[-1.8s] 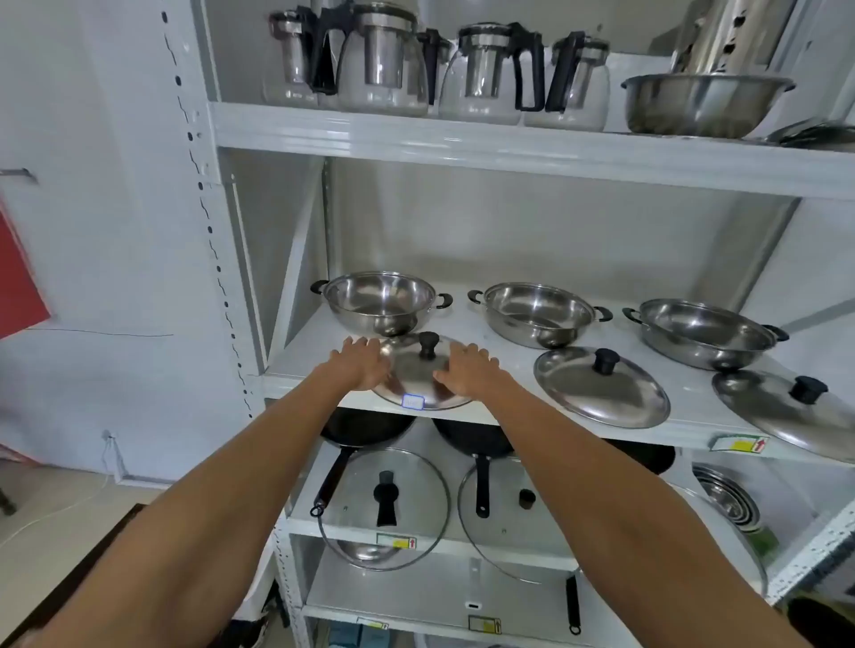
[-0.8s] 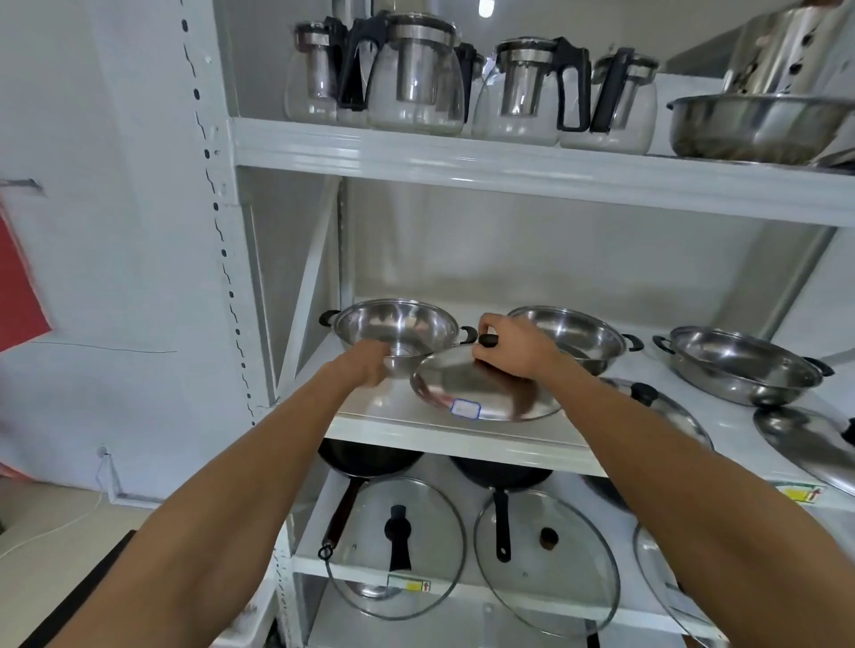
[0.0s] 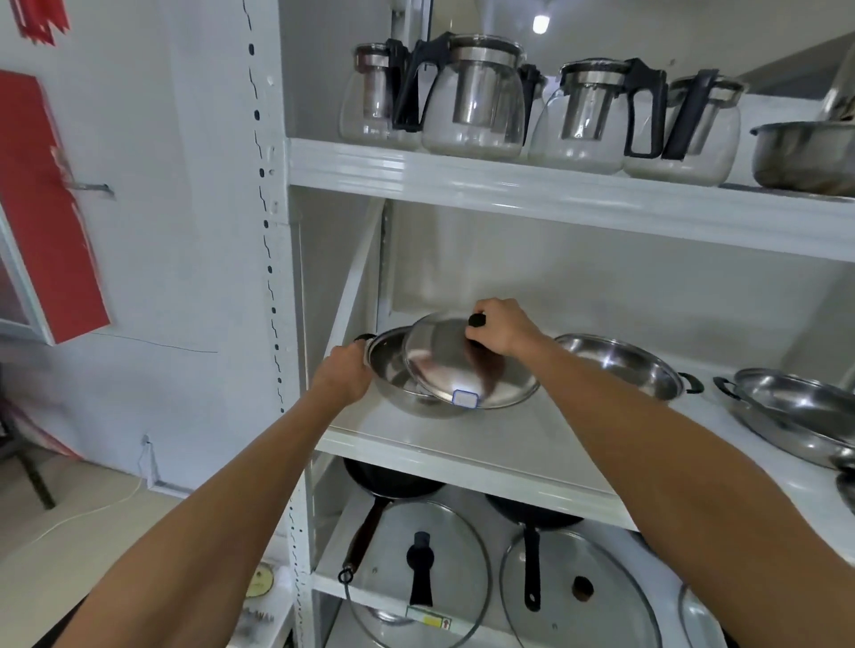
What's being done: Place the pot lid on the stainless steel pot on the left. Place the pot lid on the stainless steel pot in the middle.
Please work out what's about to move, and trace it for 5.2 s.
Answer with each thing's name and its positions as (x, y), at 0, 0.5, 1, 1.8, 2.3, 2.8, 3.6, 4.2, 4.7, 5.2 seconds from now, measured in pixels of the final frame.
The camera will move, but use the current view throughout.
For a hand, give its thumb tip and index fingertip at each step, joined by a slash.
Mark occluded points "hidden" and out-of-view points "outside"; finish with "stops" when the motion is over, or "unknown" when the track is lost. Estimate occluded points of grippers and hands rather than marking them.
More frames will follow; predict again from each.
steel lid with black knob and blue sticker: (468, 361) (425, 357) stops
steel lid with black knob: (697, 475) (697, 475) (697, 475) (697, 475) (697, 475) (732, 487) (814, 500) (742, 425) (638, 392) (628, 394)
left hand: (358, 365)/(371, 349) (358, 360)/(369, 340) (370, 362)/(378, 345) (367, 373)/(377, 357) (486, 383)/(493, 345) (602, 410)/(619, 380) (606, 423)/(621, 417) (564, 397)/(561, 375) (525, 376)/(529, 369) (547, 375)/(556, 373)
right hand: (468, 333)/(476, 330) (425, 327)/(433, 330) (445, 335)/(440, 326) (442, 344)/(438, 329) (565, 370)/(566, 360) (701, 434)/(718, 442) (769, 441)/(801, 454) (721, 369)/(738, 376) (630, 355)/(639, 362) (626, 361)/(636, 376)

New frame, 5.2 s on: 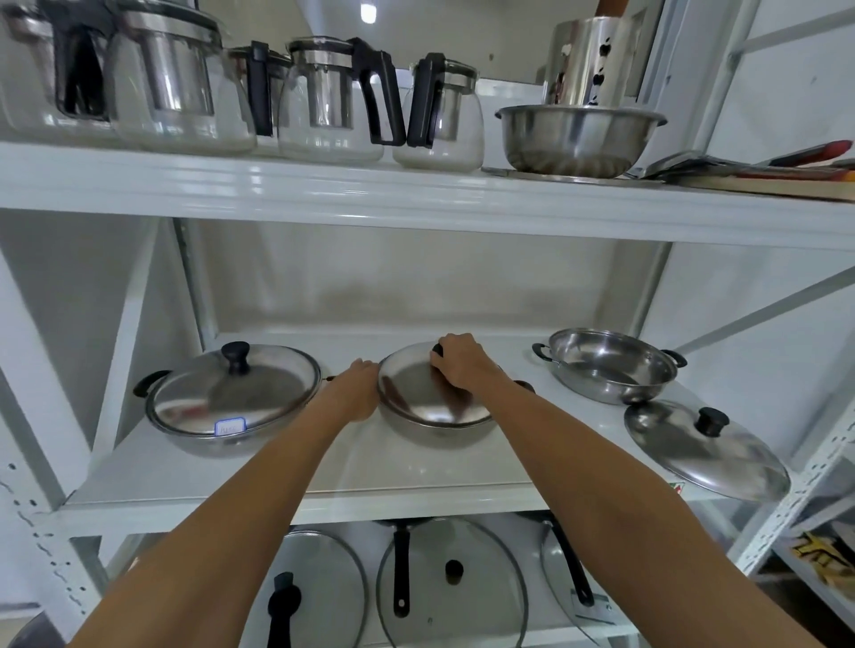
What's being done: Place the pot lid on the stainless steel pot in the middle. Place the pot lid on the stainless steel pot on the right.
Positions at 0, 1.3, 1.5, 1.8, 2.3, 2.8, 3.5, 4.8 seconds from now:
steel lid with black knob: (707, 448) (707, 448) (707, 448) (707, 448) (698, 450) (736, 450) (732, 404) (605, 383)
left hand: (364, 380)/(378, 374) (380, 397)/(391, 384) (421, 407)/(424, 385) (470, 403)/(472, 378) (568, 410)/(564, 378) (610, 401)/(614, 378) (633, 416)/(648, 404) (548, 396)/(549, 364)
right hand: (438, 350)/(450, 362) (448, 364)/(465, 358) (486, 384)/(503, 369) (596, 405)/(597, 389) (712, 413)/(712, 412) (753, 411)/(766, 409) (755, 367)/(770, 368) (626, 351)/(630, 350)

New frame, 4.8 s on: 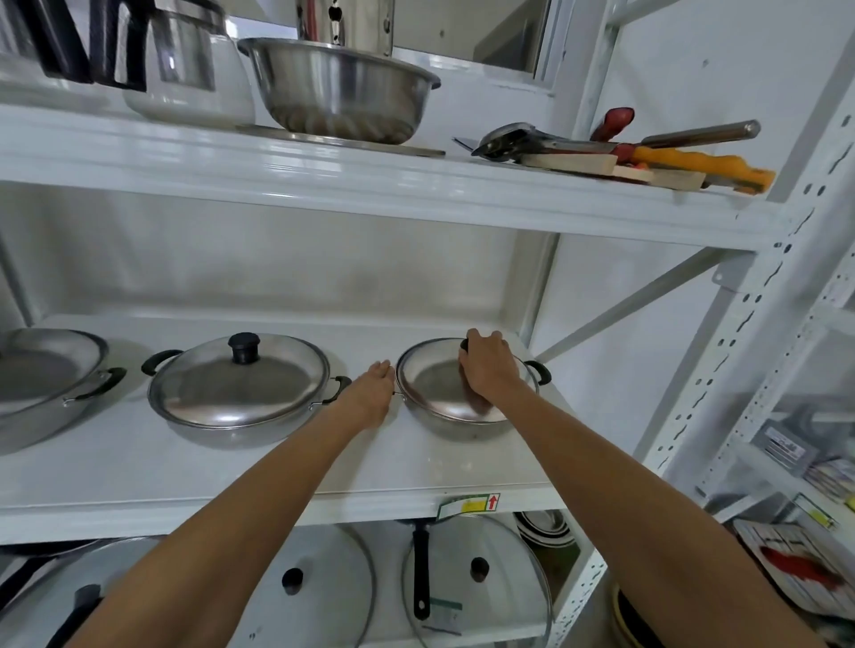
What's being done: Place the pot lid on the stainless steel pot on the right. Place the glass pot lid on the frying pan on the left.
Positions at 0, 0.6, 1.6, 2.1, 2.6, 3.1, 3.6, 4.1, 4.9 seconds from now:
steel lid with black knob: (464, 379) (464, 376) (469, 361) stops
glass lid with long black handle: (80, 597) (80, 597) (80, 597) (80, 597) (80, 597) outside outside outside outside
black frying pan with brown handle: (62, 528) (62, 528) (62, 528) (62, 528) (62, 528) (62, 528) (55, 519) (45, 534) (31, 548)
left hand: (375, 394)/(387, 358) (371, 391)/(385, 354) (232, 514)/(268, 489) outside outside outside/(4, 597) outside outside outside
right hand: (467, 346)/(476, 345) (468, 347)/(474, 344) (347, 445)/(363, 407) (102, 603)/(118, 585) (74, 633)/(113, 601) (47, 641)/outside outside outside outside

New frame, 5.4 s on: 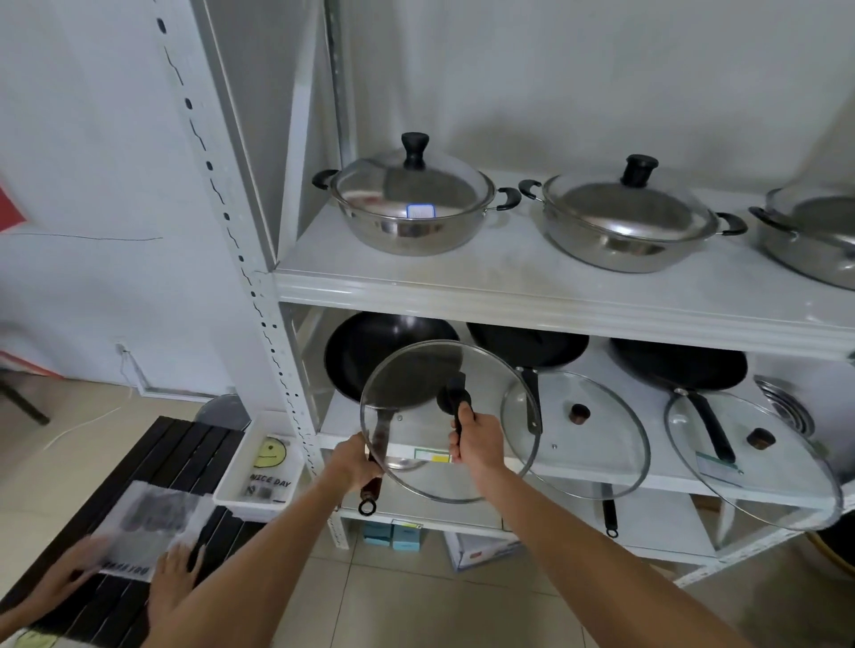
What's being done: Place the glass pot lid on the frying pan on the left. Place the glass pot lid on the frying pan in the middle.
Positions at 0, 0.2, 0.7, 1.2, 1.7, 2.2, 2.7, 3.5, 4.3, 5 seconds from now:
glass lid with long black handle: (450, 421) (432, 400) (403, 370) (402, 361) (401, 361) (389, 352) stops
glass lid with brown knob: (577, 434) (577, 434) (577, 434) (577, 434) (577, 434) (577, 434) (576, 439) (617, 472) (599, 412) (546, 372)
black frying pan with black handle: (529, 345) (529, 345) (529, 345) (529, 345) (529, 345) (529, 345) (530, 332) (533, 338) (540, 373) (541, 373)
left hand: (384, 470)/(368, 444) (390, 477)/(378, 449) (386, 453)/(377, 445) (386, 450)/(376, 439) (382, 452)/(373, 439) (486, 417)/(459, 392) (550, 418)/(537, 408) (532, 424)/(523, 394) (564, 488)/(551, 469) (561, 493)/(548, 465)
right hand: (461, 406)/(449, 427) (439, 381)/(430, 399) (398, 346)/(393, 360) (396, 336)/(391, 349) (395, 334)/(390, 349) (512, 351)/(517, 365) (576, 411)/(586, 392) (621, 445)/(620, 438) (606, 384)/(604, 372) (548, 352)/(548, 341)

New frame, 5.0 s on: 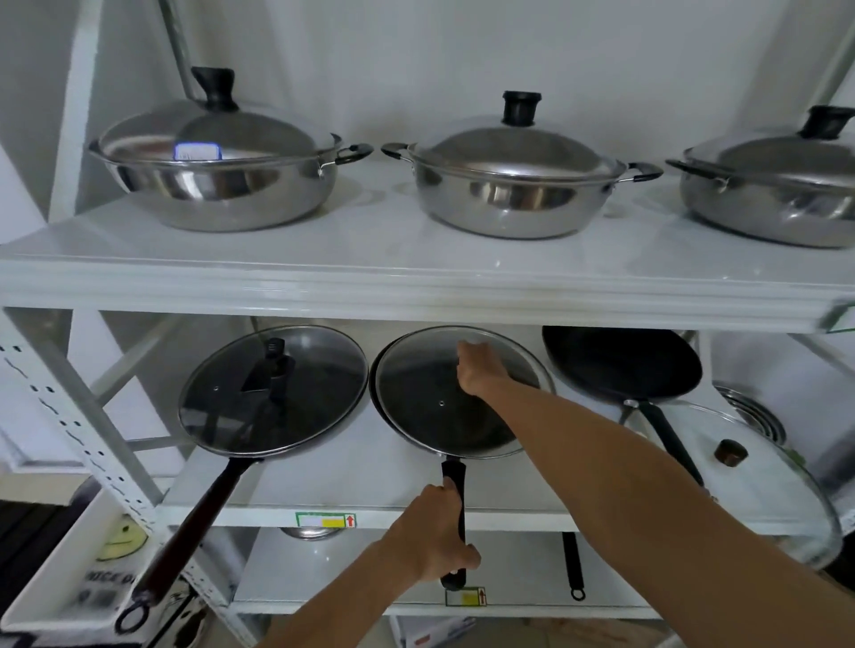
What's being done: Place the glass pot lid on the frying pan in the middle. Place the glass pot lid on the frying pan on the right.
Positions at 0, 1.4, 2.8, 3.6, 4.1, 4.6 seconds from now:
glass lid with brown knob: (732, 478) (675, 470) (654, 507) (700, 500) (674, 444) (641, 418)
black frying pan with black handle: (454, 391) (473, 394) stops
black frying pan with black handle: (621, 361) (621, 361) (628, 361) (628, 382) (638, 395) (645, 405)
left hand: (476, 559)/(459, 517) (551, 487)/(521, 466) (628, 435)/(618, 427) (638, 497)/(622, 476) (686, 530)/(670, 504) (707, 535)/(696, 506)
right hand: (462, 365)/(465, 352) (727, 432)/(715, 406) (772, 487)/(758, 479) (834, 475)/(810, 470) (817, 419)/(803, 415) (732, 387)/(727, 376)

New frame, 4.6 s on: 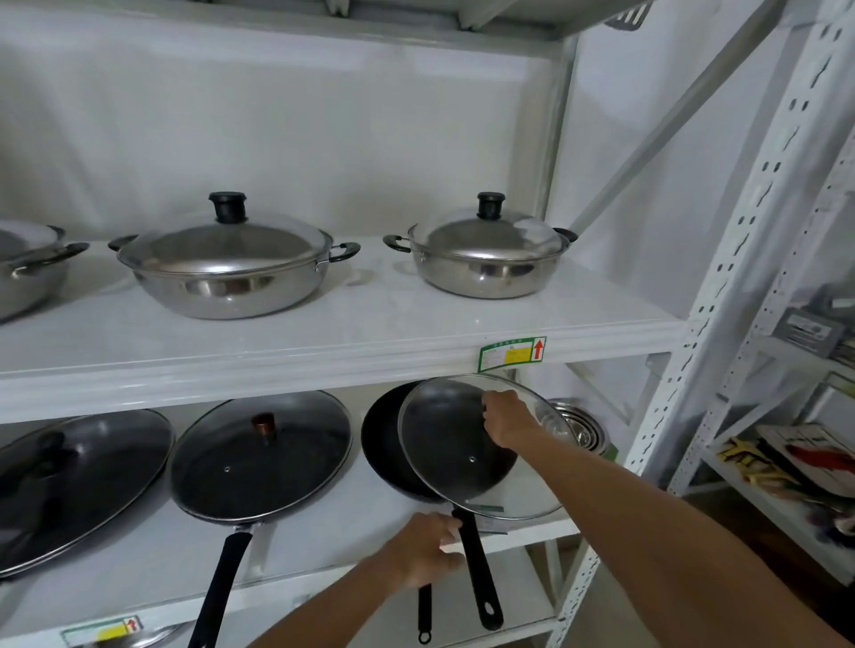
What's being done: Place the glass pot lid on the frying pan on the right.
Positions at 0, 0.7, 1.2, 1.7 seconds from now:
glass lid with brown knob: (488, 445) (442, 440) (452, 437) (473, 431)
black frying pan with black handle: (436, 441) (437, 437) (448, 432) (468, 427)
left hand: (459, 558)/(462, 530) (376, 469)/(375, 476) (387, 450)/(386, 453) (412, 449)/(409, 452)
right hand: (485, 416)/(487, 405) (436, 415)/(439, 409) (450, 412)/(450, 404) (474, 412)/(478, 394)

